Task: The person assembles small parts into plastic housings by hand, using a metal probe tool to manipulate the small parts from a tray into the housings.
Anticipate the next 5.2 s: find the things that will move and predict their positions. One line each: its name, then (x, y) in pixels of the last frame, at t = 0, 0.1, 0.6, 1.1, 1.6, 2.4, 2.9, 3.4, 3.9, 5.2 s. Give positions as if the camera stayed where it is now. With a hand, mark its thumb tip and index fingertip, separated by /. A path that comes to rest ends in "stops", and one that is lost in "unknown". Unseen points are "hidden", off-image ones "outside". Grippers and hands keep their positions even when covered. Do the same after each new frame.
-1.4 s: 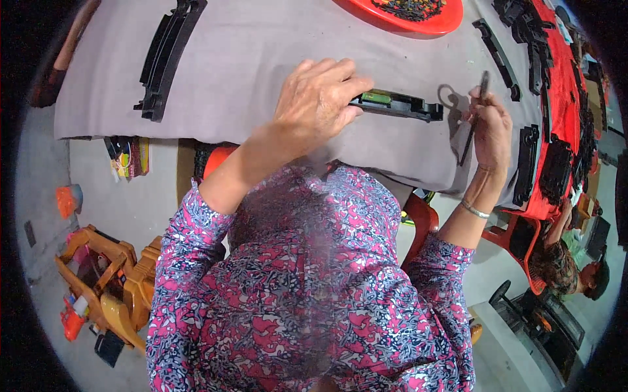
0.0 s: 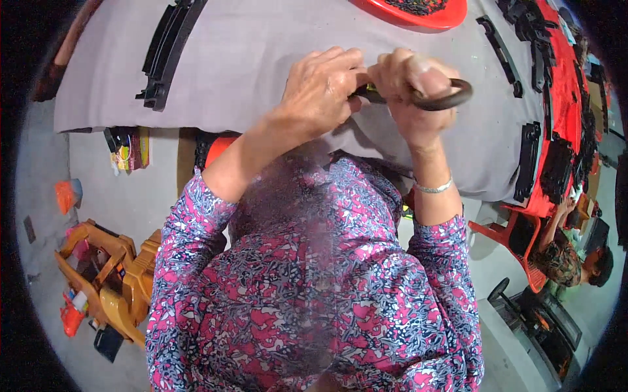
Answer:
long black plastic housing: (367, 94) (366, 92) (373, 88) (374, 90) (376, 95) (376, 97) (375, 97) (374, 99) (376, 102) (382, 97)
metal probe with loop handle: (417, 93) (414, 102) (491, 98) (466, 98) (482, 80) (456, 77) (490, 94) (461, 90) stops
small flat black plastic insert: hidden hidden hidden hidden hidden hidden hidden hidden outside (395, 85)
left hand: (361, 98)/(368, 80) (362, 97)/(369, 79) (363, 98)/(370, 70) (354, 99)/(362, 74) (361, 106)/(367, 82) (360, 106)/(370, 82) (360, 105)/(368, 83) (363, 111)/(368, 87) (366, 113)/(371, 90) (384, 86)/(388, 77)
right hand: (423, 69)/(413, 96) (417, 68)/(408, 93) (505, 60)/(498, 72) (471, 68)/(469, 83) (517, 47)/(501, 78) (490, 66)/(477, 90) (494, 67)/(491, 81) (463, 53)/(470, 56) outside (402, 85)/(406, 76)

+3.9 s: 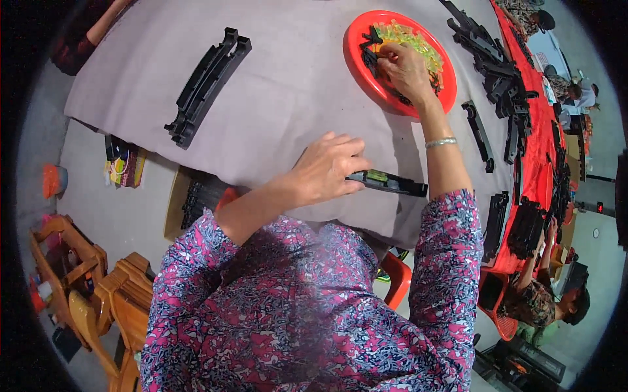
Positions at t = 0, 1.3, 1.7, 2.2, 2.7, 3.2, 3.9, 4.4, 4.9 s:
long black plastic housing: (367, 179) (375, 178) (378, 181) (366, 177) (362, 177) (360, 178) (366, 174) (369, 174) (387, 183)
small flat black plastic insert: (379, 59) (386, 170) (394, 174) (381, 175) (377, 175) (377, 175) (380, 176) (380, 181) (394, 183)
left hand: (357, 187)/(365, 169) (378, 170)/(382, 161) (381, 180)/(390, 162) (356, 183)/(368, 163) (356, 185)/(365, 164) (358, 187)/(372, 165) (354, 195)/(372, 184) (355, 194)/(376, 186) (366, 192)/(380, 181)
right hand: (380, 59)/(384, 51) (392, 169)/(396, 162) (405, 170)/(406, 171) (394, 176)/(398, 180) (390, 174)/(395, 180) (393, 174)/(397, 179) (393, 179)/(398, 180) (389, 186)/(395, 181) (439, 175)/(448, 171)

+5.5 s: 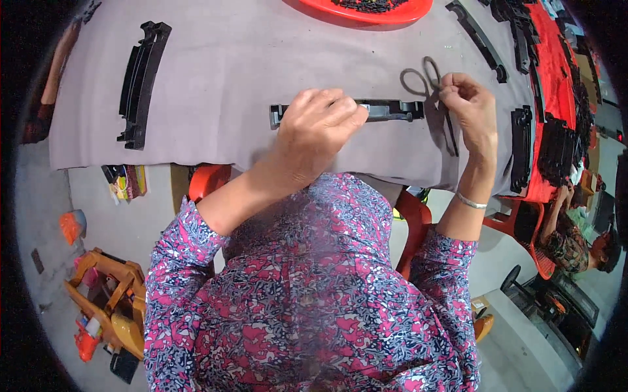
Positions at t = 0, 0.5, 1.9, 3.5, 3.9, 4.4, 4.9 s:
long black plastic housing: (355, 110) (354, 109) (351, 110) (351, 105) (341, 108) (337, 109) (333, 109)
metal probe with loop handle: (444, 103) (485, 99) (441, 93) (447, 101) (434, 99) (420, 96) (408, 92)
left hand: (348, 127)/(358, 113) (346, 125)/(357, 113) (339, 132)/(356, 117) (342, 125)/(358, 106) (330, 116)/(350, 66) (321, 121)/(328, 91) (327, 120)/(327, 92)
right hand: (445, 89)/(443, 85) (536, 87)/(507, 104) (480, 71)/(451, 99) (494, 80)/(458, 106) (485, 78)/(452, 108) (469, 70)/(433, 104) (459, 63)/(424, 103)

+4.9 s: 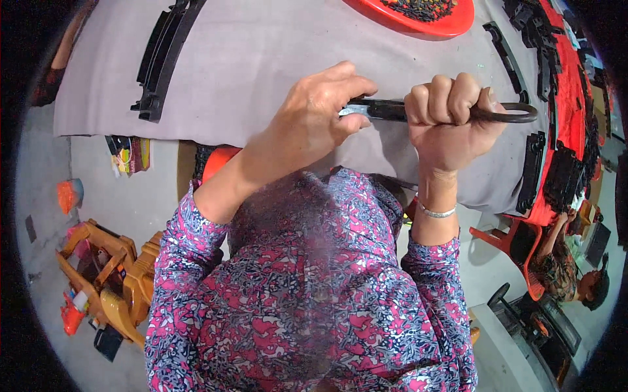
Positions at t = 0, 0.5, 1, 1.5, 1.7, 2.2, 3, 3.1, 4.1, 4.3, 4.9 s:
metal probe with loop handle: (459, 110) (461, 108) (459, 109) (460, 110) (475, 111) (454, 123) (432, 122) (434, 121) (447, 124) (448, 127) (439, 123)
left hand: (363, 119)/(368, 91) (365, 102)/(369, 89) (361, 99)/(370, 90) (360, 100)/(373, 88) (363, 104)/(373, 86) (373, 106)/(374, 92) (368, 106)/(377, 93) (365, 107)/(377, 93) (363, 107)/(381, 93) stops
right hand: (501, 90)/(463, 120) (499, 89)/(462, 116) (501, 89)/(464, 115) (500, 89)/(464, 114) (527, 98)/(491, 119) (430, 107)/(427, 116) (406, 105)/(411, 113) (406, 105)/(411, 114) (423, 110)/(424, 116) (422, 112)/(419, 119) (414, 110)/(415, 118)

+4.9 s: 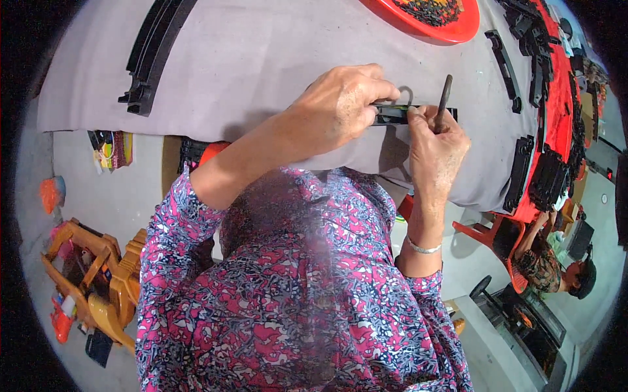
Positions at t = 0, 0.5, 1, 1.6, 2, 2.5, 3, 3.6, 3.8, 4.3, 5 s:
long black plastic housing: (383, 116) (382, 116) (383, 115) (383, 114) (384, 114) (385, 106) (383, 111) (383, 112) (386, 111) (393, 110) (395, 109)
metal probe with loop handle: (439, 125) (442, 124) (444, 126) (437, 123) (432, 118) (432, 118) (435, 122) (441, 122) (483, 144) (485, 120) (486, 119)
small flat black plastic insert: (397, 114) (396, 112) (397, 112) (394, 112) (392, 114) (402, 111) (407, 115) (410, 112) (412, 111) hidden hidden
left hand: (369, 108)/(391, 94) (370, 108)/(392, 95) (367, 105)/(390, 96) (369, 107)/(388, 95) (371, 104)/(387, 92) (363, 130)/(395, 112) (356, 137)/(388, 123) (362, 139)/(393, 126) (359, 136)/(394, 125) (368, 138)/(401, 126) (372, 137)/(407, 126)
right hand: (415, 111)/(415, 119) (417, 113)/(416, 121) (419, 112)/(417, 120) (410, 111)/(414, 118) (413, 112)/(419, 119) (410, 110)/(417, 118) (411, 111)/(412, 116) (425, 108)/(421, 114) (499, 121)/(464, 129) (530, 120)/(496, 124) (530, 118)/(494, 122)

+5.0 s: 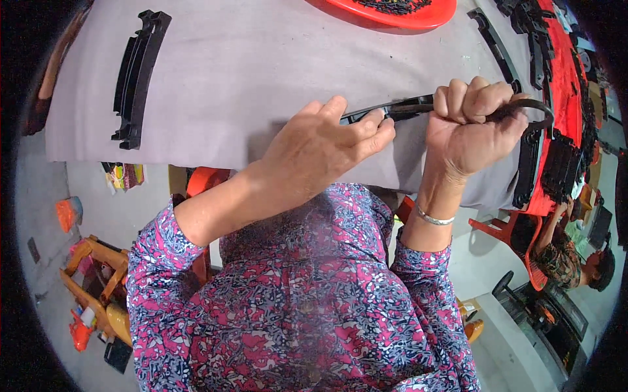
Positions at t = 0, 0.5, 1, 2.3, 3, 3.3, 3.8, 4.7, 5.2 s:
metal probe with loop handle: (471, 110) (467, 105) (464, 106) (438, 93) (462, 101) (458, 98) (461, 98) (457, 82) (439, 87)
left hand: (350, 145)/(386, 129) (351, 145)/(385, 130) (352, 143)/(388, 129) (353, 148)/(386, 129) (352, 143)/(386, 127) (351, 144)/(387, 127) (353, 143)/(388, 129) (349, 138)/(381, 125) (337, 135)/(369, 121)
right hand: (524, 102)/(481, 112) (519, 92)/(476, 108) (507, 96)/(475, 110) (465, 63)/(434, 91) (502, 74)/(467, 100) (496, 69)/(462, 97) (503, 73)/(469, 100) (485, 60)/(464, 84) (426, 76)/(421, 70)

